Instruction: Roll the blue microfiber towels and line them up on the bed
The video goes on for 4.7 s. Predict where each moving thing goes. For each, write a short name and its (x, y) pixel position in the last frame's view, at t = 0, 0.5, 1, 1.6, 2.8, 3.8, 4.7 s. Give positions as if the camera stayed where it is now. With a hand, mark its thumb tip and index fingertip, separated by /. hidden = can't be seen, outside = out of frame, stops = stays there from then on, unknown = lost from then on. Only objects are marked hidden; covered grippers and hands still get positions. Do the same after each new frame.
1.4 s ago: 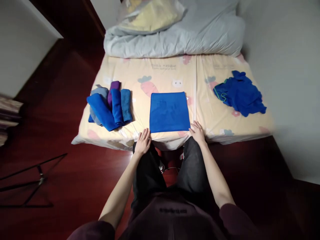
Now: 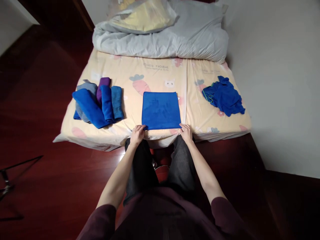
blue microfiber towel: (161, 111) (161, 111) (161, 115) stops

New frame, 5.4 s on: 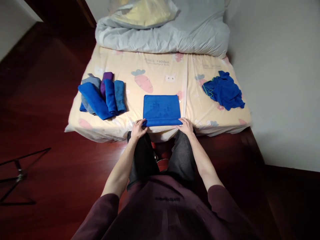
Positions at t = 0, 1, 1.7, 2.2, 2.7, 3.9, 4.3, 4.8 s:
left hand: (147, 128)/(147, 120) (142, 123)/(145, 120) (142, 121)/(143, 120) (142, 120)/(142, 121) (142, 120)/(142, 121) (140, 121)/(140, 118) stops
right hand: (178, 125)/(178, 119) (182, 121)/(180, 115) (180, 119)/(180, 117) stops

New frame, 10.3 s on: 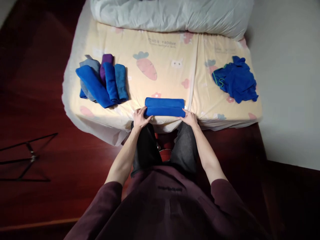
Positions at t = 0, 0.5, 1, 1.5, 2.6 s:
left hand: (152, 116)/(148, 107) (144, 116)/(148, 107) (144, 112)/(146, 107) (145, 110)/(142, 105) (143, 109)/(143, 107)
right hand: (180, 117)/(183, 109) (185, 115)/(183, 108) (185, 113)/(183, 108) (182, 112)/(184, 114) (182, 111)/(184, 118)

